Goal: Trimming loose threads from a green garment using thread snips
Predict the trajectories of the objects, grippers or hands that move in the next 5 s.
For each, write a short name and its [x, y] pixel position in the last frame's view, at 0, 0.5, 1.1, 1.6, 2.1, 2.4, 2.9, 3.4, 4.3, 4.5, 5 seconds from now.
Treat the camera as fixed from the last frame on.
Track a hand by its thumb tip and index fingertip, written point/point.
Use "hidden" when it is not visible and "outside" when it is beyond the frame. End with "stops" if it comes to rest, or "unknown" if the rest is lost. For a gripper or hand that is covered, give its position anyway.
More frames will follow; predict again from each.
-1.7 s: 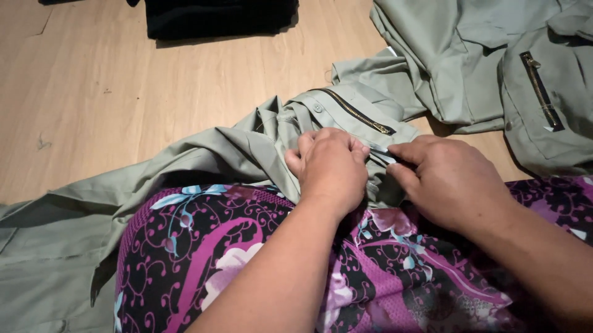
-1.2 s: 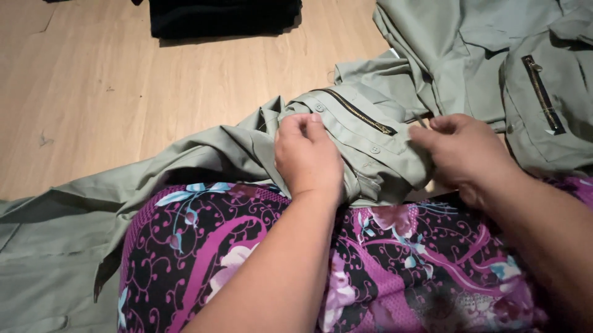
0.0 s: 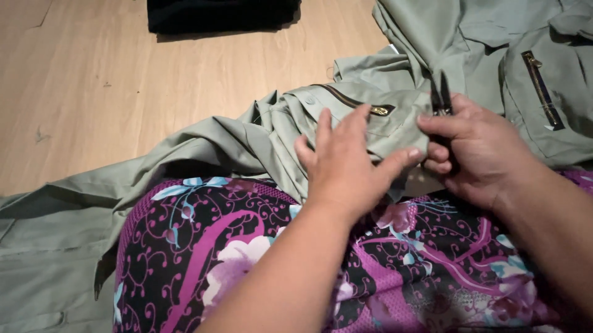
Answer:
black thread snips: [442, 106] [422, 123] [450, 108] [447, 119] [458, 112] [453, 110] [459, 112] [449, 106] [435, 119] [452, 113] [425, 126]
left hand: [422, 151]/[371, 104] [381, 155]/[383, 151] [378, 155]/[383, 144] [389, 135]/[376, 145] [372, 116]/[354, 158] [378, 128]/[378, 135] [384, 132]/[379, 141] [366, 114]/[367, 117] [379, 147]/[390, 106] [373, 144]/[382, 99] [375, 156]/[387, 107]
right hand: [415, 119]/[434, 106] [406, 134]/[403, 121] [426, 108]/[421, 116] [412, 125]/[429, 115] [423, 115]/[441, 100] [416, 118]/[427, 104] [422, 117]/[434, 101] [416, 111]/[415, 88] [414, 121]/[417, 120] [426, 112]/[421, 107] [417, 140]/[408, 111]

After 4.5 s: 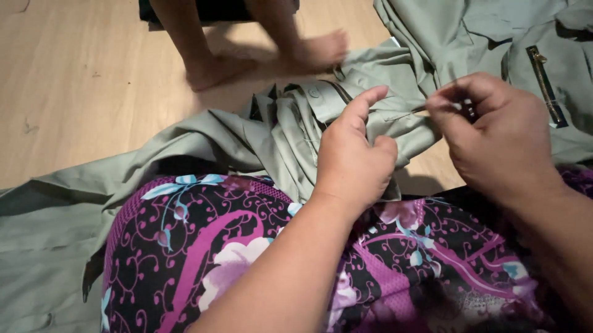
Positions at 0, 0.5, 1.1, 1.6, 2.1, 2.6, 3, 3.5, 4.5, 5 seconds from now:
green garment with zipper and buttons: [290, 139] [290, 137] [284, 138] [285, 137] [284, 142] [286, 140] [288, 140] [288, 140] [281, 138] [268, 141]
black thread snips: [463, 108] [434, 122] [437, 121] [447, 113] [407, 126] [406, 122] [401, 123] [422, 114] [465, 95] [484, 87]
left hand: [380, 141]/[389, 93] [381, 153]/[394, 101] [416, 139]/[389, 94] [394, 133]/[388, 139] [385, 119]/[380, 116] [384, 119]/[383, 117] [383, 122]/[383, 117] [390, 120]/[387, 120] [377, 101]/[378, 96] [311, 97]/[304, 96]
right hand: [435, 107]/[430, 102] [426, 136]/[417, 106] [438, 143]/[425, 135] [415, 123]/[411, 111] [412, 137]/[420, 126] [409, 129]/[418, 137] [408, 128]/[414, 138] [438, 90]/[440, 104] [427, 117]/[448, 96] [450, 124]/[474, 93]

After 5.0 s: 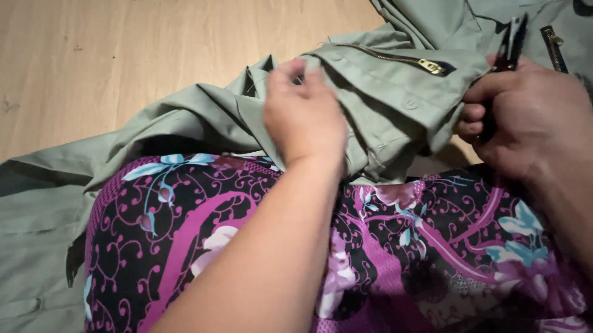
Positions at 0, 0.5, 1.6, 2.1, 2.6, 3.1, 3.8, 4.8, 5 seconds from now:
green garment with zipper and buttons: [264, 118] [286, 116] [261, 115] [264, 114] [288, 118] stops
black thread snips: [505, 59] [494, 51] [444, 94] [508, 48] [495, 58] [476, 65] [453, 74] hidden hidden
left hand: [312, 69]/[304, 68] [392, 71]/[379, 114] [298, 70]/[324, 61] [303, 30]/[306, 53] [425, 119]/[424, 62] [384, 97]/[371, 128] [404, 106]/[400, 121] [403, 113]/[390, 109] [400, 110]/[390, 111]
right hand: [464, 101]/[493, 66] [446, 66]/[460, 43] [448, 66]/[437, 87] [440, 69]/[482, 58] [432, 82]/[464, 72] [425, 83]/[440, 73] [413, 89]/[426, 94] [438, 123]/[422, 116] [436, 104]/[432, 126]

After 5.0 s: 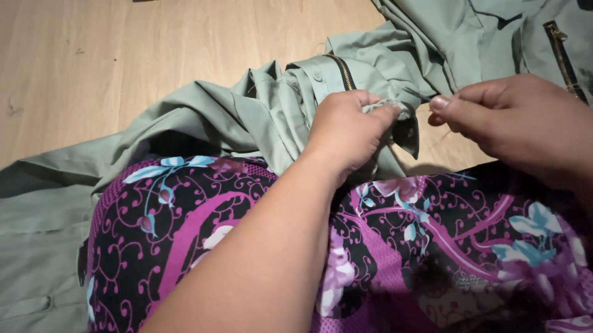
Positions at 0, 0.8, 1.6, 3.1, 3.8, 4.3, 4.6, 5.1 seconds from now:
black thread snips: hidden hidden hidden [462, 69] [433, 84] [430, 77] [426, 82] [462, 52]
left hand: [398, 107]/[388, 108] [394, 107]/[388, 111] [398, 117]/[389, 110] [376, 95]/[384, 97] [369, 86]/[374, 94] [380, 96]/[387, 99] [380, 114]/[398, 111] [361, 80]/[366, 91]
right hand: [433, 100]/[430, 123] [424, 109]/[429, 122] [431, 97]/[438, 120] [422, 83]/[422, 83] [394, 96]/[399, 95] [398, 91]/[401, 101] [406, 97]/[402, 106] [434, 64]/[434, 88]

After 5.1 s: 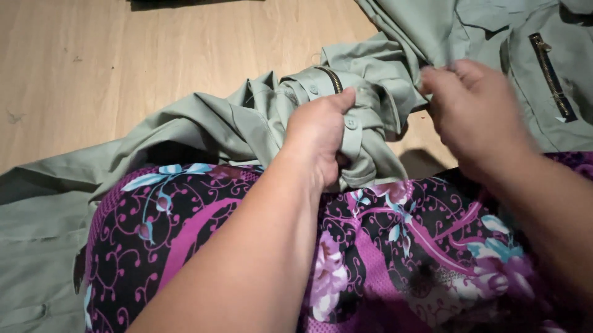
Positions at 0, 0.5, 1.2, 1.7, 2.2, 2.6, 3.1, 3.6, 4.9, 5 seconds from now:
green garment with zipper and buttons: [276, 128] [275, 127] [277, 126] [279, 127] [276, 127] [274, 127] [276, 127] [266, 125] [258, 126] [258, 127]
black thread snips: [450, 63] [384, 98] [448, 63] [445, 73] hidden hidden hidden [460, 79] [467, 65] [450, 75]
left hand: [354, 89]/[360, 99] [357, 87]/[357, 100] [378, 97]/[382, 97] [374, 121]/[378, 120] [345, 127]/[360, 118] [343, 125]/[358, 120] [349, 124]/[360, 120] [310, 76]/[328, 83] [294, 69]/[311, 75] [294, 69]/[311, 75]
right hand: [424, 74]/[424, 97] [381, 107]/[393, 120] [412, 77]/[417, 72] [421, 86]/[422, 100] [420, 113]/[434, 136] [407, 117]/[415, 130] [418, 90]/[427, 107] [448, 112]/[426, 96] [438, 69]/[436, 91] [420, 86]/[420, 106]

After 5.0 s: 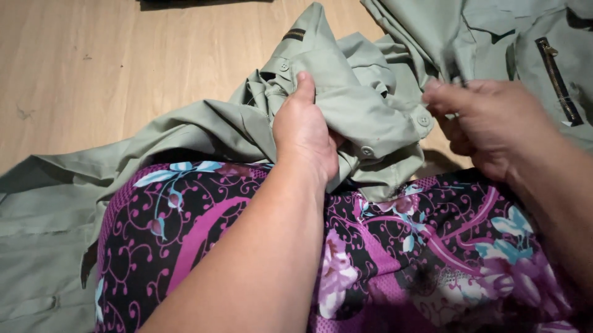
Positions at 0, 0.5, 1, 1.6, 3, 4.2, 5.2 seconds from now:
green garment with zipper and buttons: [265, 128] [283, 130] [283, 130] [286, 130] [283, 130] stops
black thread snips: [457, 79] [439, 89] [429, 112] [447, 89] [423, 99] hidden [382, 108]
left hand: [302, 71]/[318, 77] [412, 140]/[388, 120] [363, 145]/[367, 129] [415, 151]/[379, 135] [417, 141]/[378, 146] [370, 116]/[364, 110] [370, 112]/[367, 131]
right hand: [427, 89]/[426, 108] [412, 99]/[420, 117] [398, 118]/[416, 133] [401, 127]/[434, 108] [411, 129]/[408, 126] [404, 101]/[398, 123] [396, 113]/[396, 116]

